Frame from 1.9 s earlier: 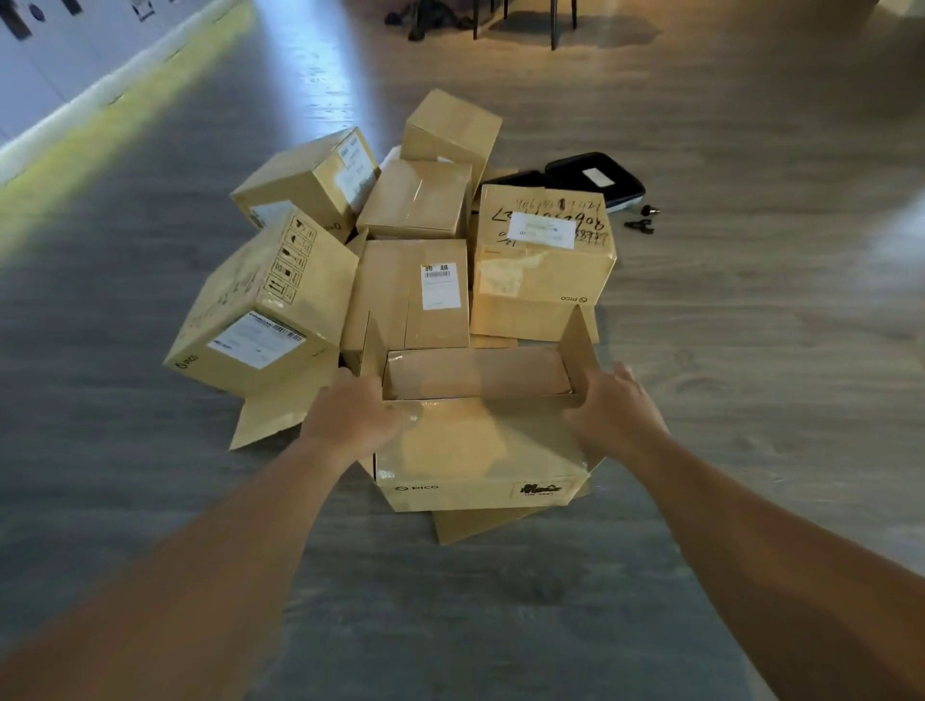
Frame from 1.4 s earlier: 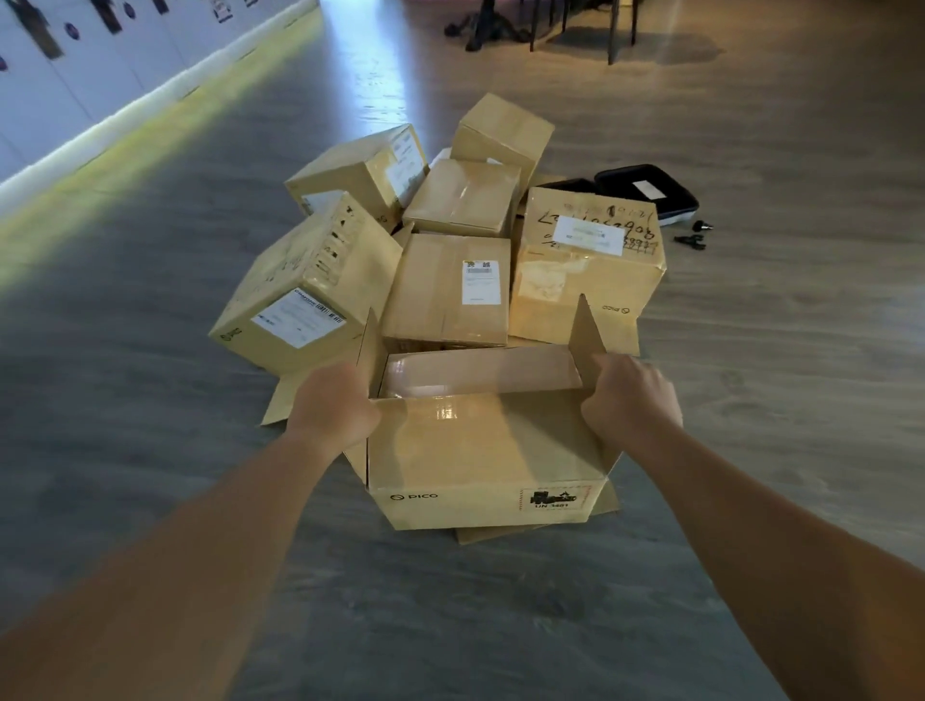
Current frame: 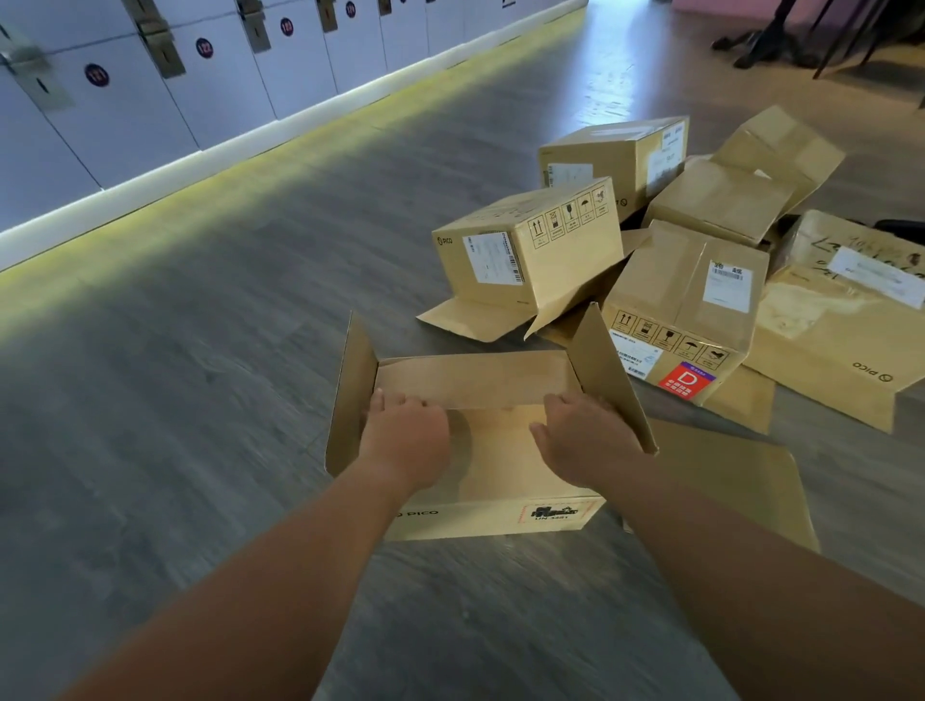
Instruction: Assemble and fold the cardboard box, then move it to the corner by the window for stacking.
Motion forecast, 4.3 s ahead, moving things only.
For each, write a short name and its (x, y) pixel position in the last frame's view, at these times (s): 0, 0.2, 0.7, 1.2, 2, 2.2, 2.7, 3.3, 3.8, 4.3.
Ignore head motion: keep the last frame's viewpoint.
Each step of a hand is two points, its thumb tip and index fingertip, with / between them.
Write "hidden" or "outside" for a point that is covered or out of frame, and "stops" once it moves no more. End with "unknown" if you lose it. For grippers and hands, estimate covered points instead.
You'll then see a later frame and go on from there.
cardboard box with PICO logo: (487, 445) (490, 446) (485, 462) (485, 476) (469, 471) (449, 472) (420, 466) (449, 445) stops
flat cardboard sheet: (726, 484) (726, 484) (726, 484) (726, 484) (726, 484) (726, 484) (726, 484) (732, 490) (758, 500) (902, 416)
left hand: (422, 425)/(424, 424) (414, 422)/(413, 437) (422, 492)/(401, 457) (448, 507)/(425, 475) (432, 553)/(421, 528) (406, 569)/(396, 538) (555, 485)/(571, 446) (673, 530)/(658, 523) (695, 538)/(691, 534) (770, 444)/(772, 442)
right hand: (535, 417)/(548, 421) (558, 400)/(567, 423) (565, 491)/(566, 459) (562, 459)/(571, 372) (546, 408)/(554, 349) (520, 424)/(529, 353) (606, 405)/(613, 382) (780, 552)/(797, 547) (813, 568)/(823, 574) outside

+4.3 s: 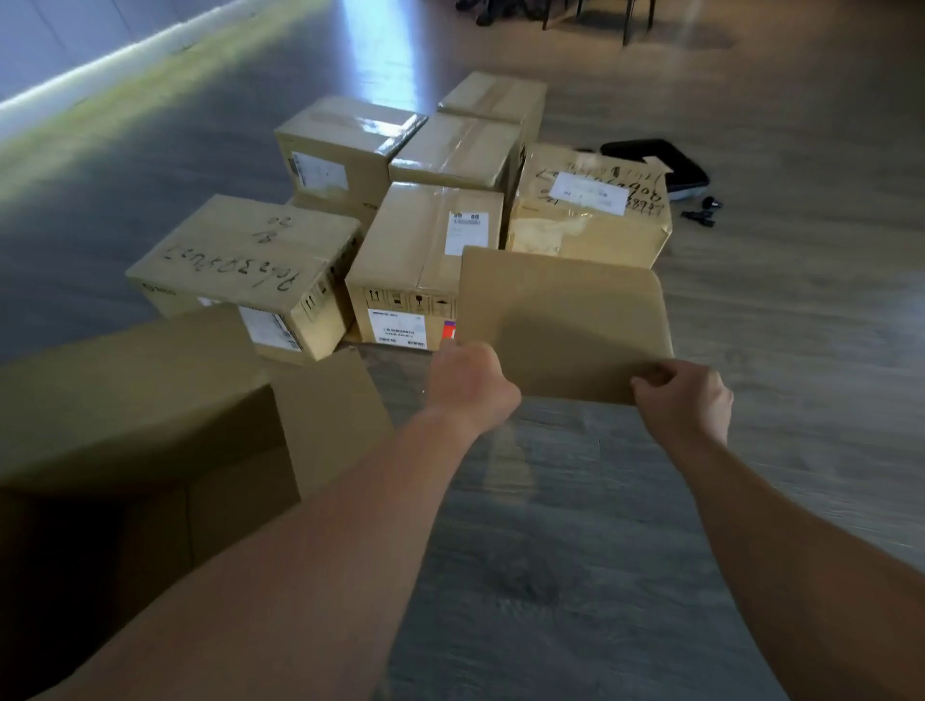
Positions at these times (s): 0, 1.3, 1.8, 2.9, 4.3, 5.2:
cardboard box with PICO logo: (152, 484) (152, 484) (152, 484) (163, 489) (206, 532) (191, 559)
flat cardboard sheet: (564, 325) outside outside outside hidden hidden
left hand: (486, 389)/(482, 387) outside outside outside (5, 623)/outside outside
right hand: (633, 380)/(641, 375) (249, 519)/(270, 503) (312, 441)/(344, 416) (311, 541)/(262, 472) (258, 460)/(266, 361) (228, 508)/(245, 472)

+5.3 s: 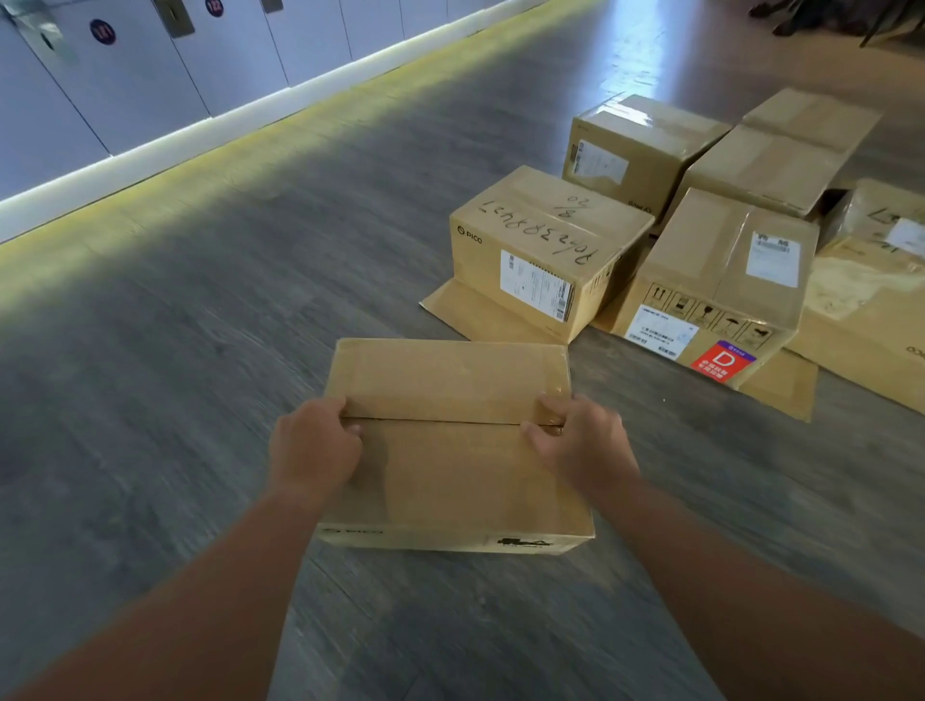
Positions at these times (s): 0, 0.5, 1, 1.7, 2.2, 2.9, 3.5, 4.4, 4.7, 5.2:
cardboard box with PICO logo: (454, 441) (281, 54) hidden outside outside outside outside outside outside outside
left hand: (355, 419)/(341, 394) outside unknown
right hand: (527, 422)/(541, 392) outside unknown

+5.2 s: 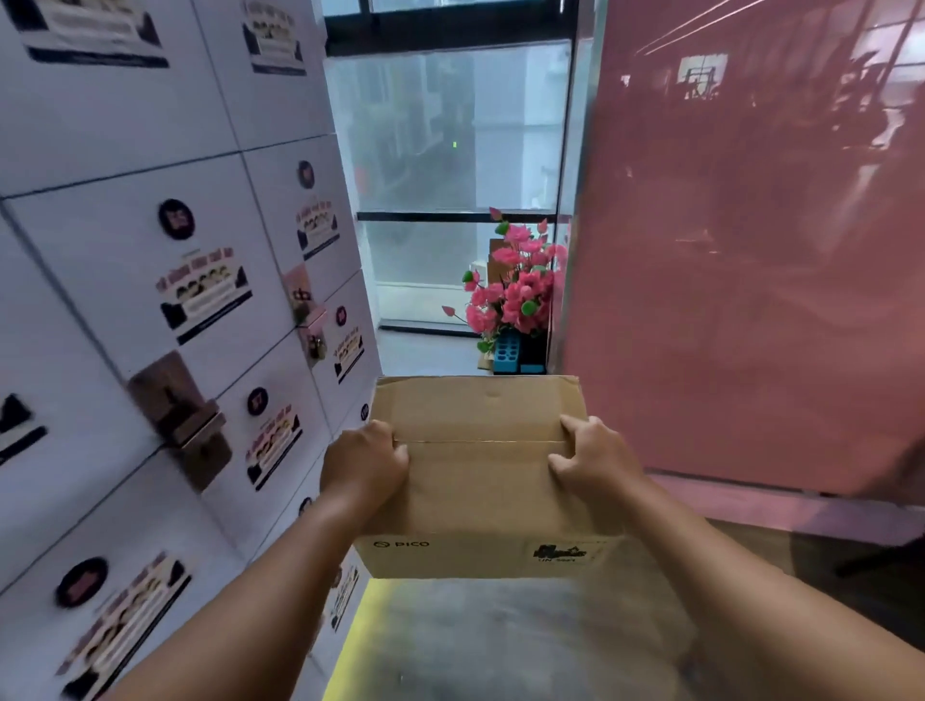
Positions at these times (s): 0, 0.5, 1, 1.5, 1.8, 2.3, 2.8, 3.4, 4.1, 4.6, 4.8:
cardboard box with PICO logo: (483, 473) (466, 355) (457, 294) (431, 276) (419, 271) (409, 276) (407, 309) (403, 344) stops
left hand: (399, 440)/(391, 455) (413, 307)/(407, 317) (421, 258)/(417, 263) (401, 239)/(398, 242) (389, 233)/(387, 237) (381, 240)/(379, 242) (382, 278)/(380, 279) (378, 316)/(380, 316) (376, 315)/(375, 315) (400, 271)/(397, 276) (408, 243)/(406, 249)
right hand: (552, 451)/(556, 434) (497, 310)/(504, 304) (483, 254)/(485, 254) (450, 236)/(454, 236) (437, 234)/(439, 234) (422, 241)/(425, 240) (417, 277)/(420, 276) (413, 319)/(416, 317) (406, 318)/(411, 317) (414, 273)/(423, 276) (421, 248)/(430, 253)

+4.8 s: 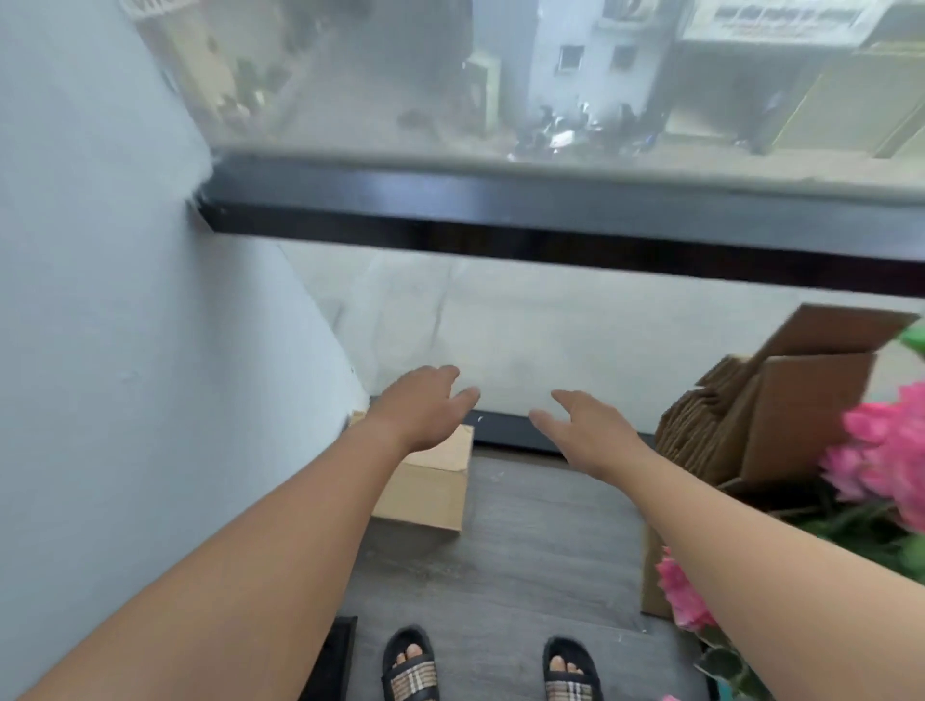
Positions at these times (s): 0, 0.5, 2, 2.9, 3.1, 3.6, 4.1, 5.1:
left hand: (472, 387)/(453, 381) (833, 409)/(755, 365) unknown
right hand: (530, 409)/(554, 389) outside unknown

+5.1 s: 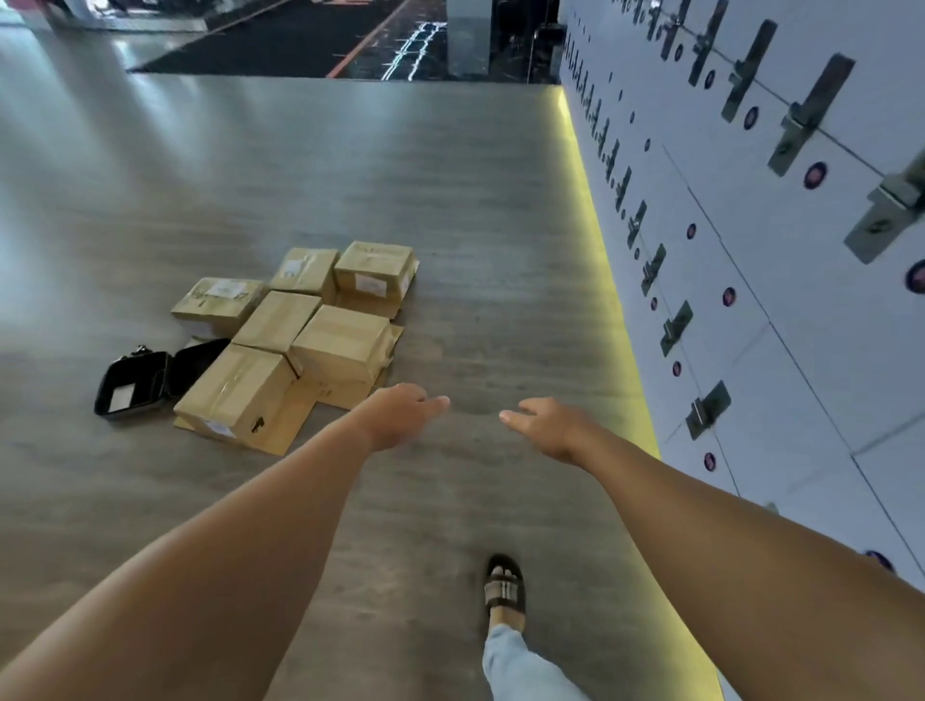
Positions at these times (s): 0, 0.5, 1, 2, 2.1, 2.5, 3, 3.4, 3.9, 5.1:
cardboard box with handwritten 8/20: (376, 272) (376, 272) (376, 272) (376, 272) (376, 272) (376, 272) (376, 272) (376, 272) (377, 274) (420, 272)
left hand: (449, 389)/(433, 408) (468, 233)/(456, 255) (436, 172)/(434, 172) (384, 113)/(381, 131) (376, 112)/(373, 129) (365, 118)/(363, 135) (369, 132)/(370, 155) (381, 182)/(389, 196) (397, 254)/(403, 255) (447, 246)/(453, 250)
right hand: (500, 402)/(521, 392) (494, 241)/(510, 246) (473, 159)/(485, 167) (393, 110)/(394, 119) (384, 107)/(385, 117) (370, 116)/(366, 129) (363, 125)/(362, 138) (364, 176)/(356, 188) (367, 240)/(357, 246) (397, 236)/(391, 249)

